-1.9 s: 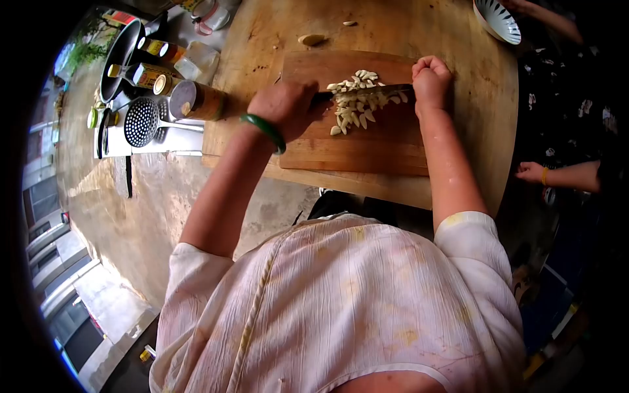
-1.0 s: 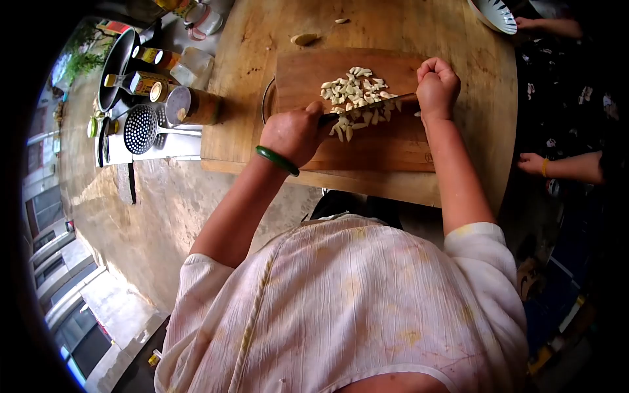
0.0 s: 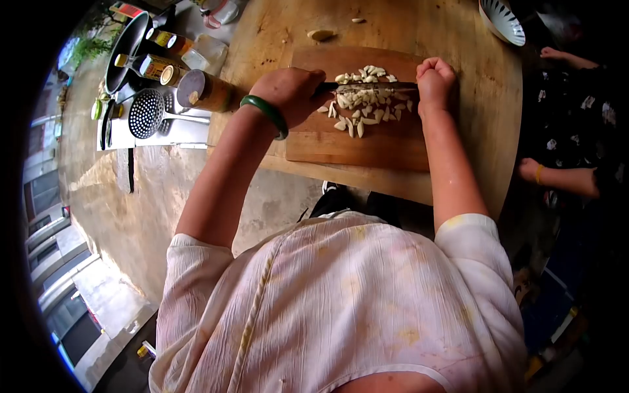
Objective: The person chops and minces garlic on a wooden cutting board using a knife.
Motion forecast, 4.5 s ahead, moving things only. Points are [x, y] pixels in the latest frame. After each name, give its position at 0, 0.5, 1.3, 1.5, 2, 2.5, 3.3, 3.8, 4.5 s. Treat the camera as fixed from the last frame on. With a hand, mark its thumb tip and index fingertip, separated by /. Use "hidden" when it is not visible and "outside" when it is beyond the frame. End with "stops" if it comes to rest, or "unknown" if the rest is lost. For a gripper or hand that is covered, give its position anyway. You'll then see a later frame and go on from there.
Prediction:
kitchen cleaver with dark handle: [369, 87] [377, 108] [360, 61] [341, 63] [352, 74] [364, 84] [371, 101] [374, 102] [375, 104]
left hand: [334, 92]/[314, 88] [339, 119]/[321, 118] [319, 63]/[302, 61] [303, 69]/[288, 70] [310, 73]/[294, 74] [319, 93]/[304, 89] [328, 114]/[313, 109] [333, 115]/[317, 113] [342, 117]/[325, 115]
right hand: [425, 66]/[418, 63] [430, 84]/[425, 82] [415, 50]/[413, 45] [399, 42]/[393, 43] [409, 53]/[404, 52] [414, 66]/[411, 66] [424, 73]/[418, 72] [429, 78]/[423, 77] [426, 72]/[421, 74]

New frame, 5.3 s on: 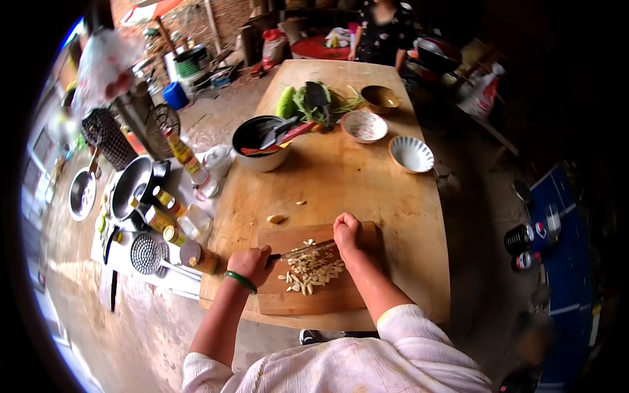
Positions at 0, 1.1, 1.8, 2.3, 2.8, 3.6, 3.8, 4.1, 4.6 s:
kitchen cleaver with dark handle: [306, 251] [308, 256] [315, 263] [301, 249] [307, 256] [316, 261] [322, 267] [329, 264] [331, 268]
left hand: [275, 260]/[265, 260] [280, 268]/[274, 263] [291, 274]/[282, 275] [276, 263]/[266, 263] [283, 270]/[273, 269] [292, 272]/[282, 270] [298, 281]/[288, 278] [302, 281]/[293, 278] [311, 293]/[305, 289]
right hand: [338, 225]/[334, 227] [343, 232]/[339, 229] [349, 232]/[346, 233] [334, 221]/[329, 222] [342, 230]/[335, 231] [352, 237]/[346, 237] [354, 237]/[350, 237] [364, 237]/[360, 235] [356, 230]/[350, 229]

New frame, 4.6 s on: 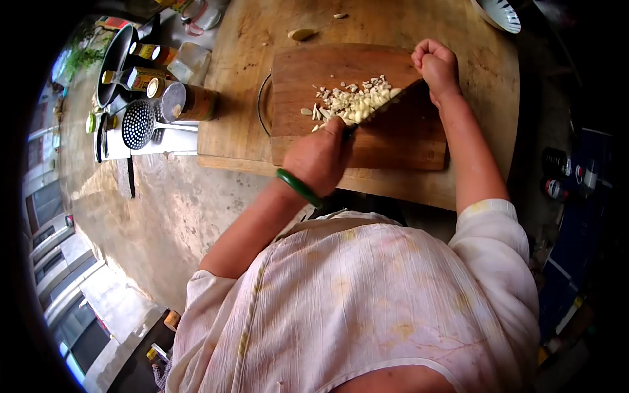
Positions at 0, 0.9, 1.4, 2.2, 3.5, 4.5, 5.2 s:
kitchen cleaver with dark handle: [383, 106] [370, 98] [377, 104] [382, 109] [361, 96] [365, 93] [374, 99]
left hand: [349, 141]/[341, 133] [331, 118]/[317, 113] [340, 119]/[323, 112] [345, 124]/[325, 120] [319, 109]/[304, 109] [321, 99]/[309, 95] [330, 104]/[315, 102]
right hand: [423, 62]/[417, 58] [422, 69]/[418, 67] [431, 76]/[427, 73] [438, 86]/[434, 83] [417, 75]/[411, 72] [421, 78]/[418, 75] [428, 81]/[427, 78]

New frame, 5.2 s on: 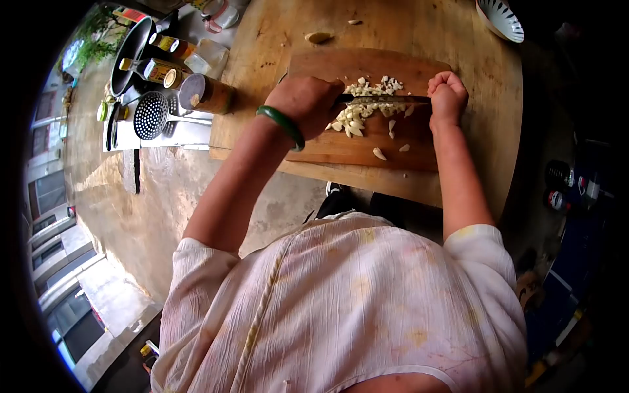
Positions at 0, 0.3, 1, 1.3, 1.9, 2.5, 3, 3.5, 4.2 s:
kitchen cleaver with dark handle: [384, 100] [381, 93] [363, 90] [371, 96] [378, 101] [382, 98] [394, 142] [387, 102] [363, 72]
left hand: [344, 102]/[329, 99] [338, 101]/[323, 97] [324, 95]/[311, 95] [328, 106]/[315, 105] [339, 114]/[329, 105] [332, 116]/[334, 104] [340, 148]/[339, 144] [336, 111]/[329, 111] [316, 104]/[315, 105]
right hand: [435, 86]/[434, 82] [435, 74]/[430, 70] [423, 67]/[414, 64] [429, 73]/[421, 70] [428, 84]/[422, 84] [465, 96]/[465, 101] [438, 184]/[438, 183] [435, 186]/[434, 184] [440, 212]/[438, 211]

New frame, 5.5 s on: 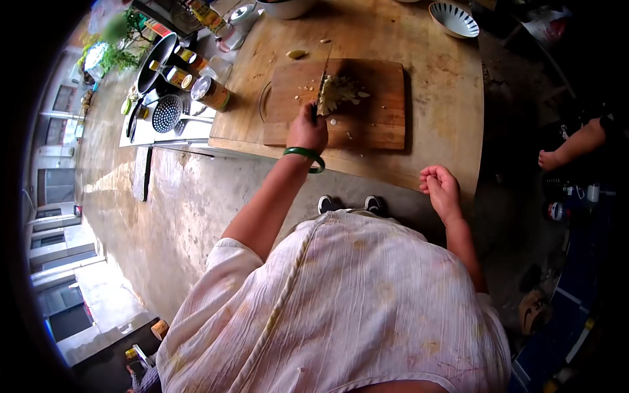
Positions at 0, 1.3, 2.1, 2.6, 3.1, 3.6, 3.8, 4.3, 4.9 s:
kitchen cleaver with dark handle: [323, 81] [337, 120] [350, 88] [322, 116] [331, 59] [346, 70] [346, 68] [344, 76] [343, 78]
left hand: [318, 116]/[314, 105] [297, 124]/[301, 123] [319, 111]/[323, 113] [278, 118]/[285, 115] [293, 81]/[297, 72] [310, 70]/[317, 67] [314, 72]/[312, 69] [313, 79]/[305, 77] [312, 76]/[304, 75]
right hand: [428, 177]/[423, 174] [376, 177]/[379, 174] [364, 158]/[366, 156] [362, 162]/[370, 159] [346, 118]/[350, 115] [401, 50]/[402, 56] [397, 51]/[393, 58] [390, 56]/[385, 57] [392, 62]/[388, 63]

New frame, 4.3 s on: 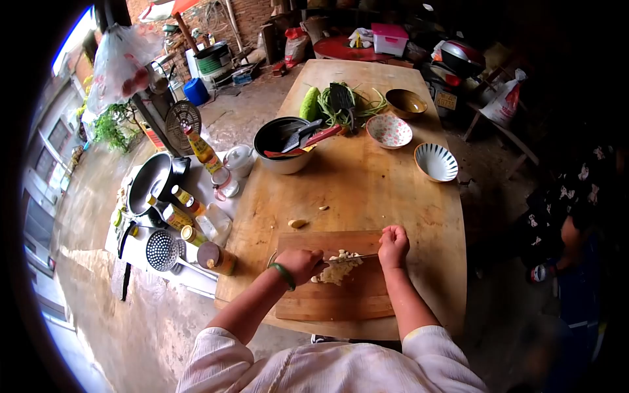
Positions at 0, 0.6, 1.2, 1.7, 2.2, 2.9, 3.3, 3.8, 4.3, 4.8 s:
kitchen cleaver with dark handle: [352, 258] [351, 261] [348, 270] [349, 273] [353, 275] [354, 279] [332, 251] [329, 263] [332, 270] [333, 270]
left hand: [326, 266]/[316, 262] [327, 267]/[317, 263] [327, 279]/[317, 273] [328, 282]/[319, 276] [330, 283]/[323, 275] [330, 291]/[321, 283] [303, 258]/[292, 252] [299, 274]/[290, 271] [301, 280]/[290, 278] [301, 280]/[292, 276]
right hand: [389, 231]/[385, 232] [390, 234]/[387, 236] [384, 239]/[383, 240] [388, 244]/[387, 245] [391, 242]/[389, 247] [391, 244]/[388, 249] [370, 217]/[368, 220] [362, 224]/[359, 226] [364, 231]/[362, 234] [367, 230]/[365, 234]

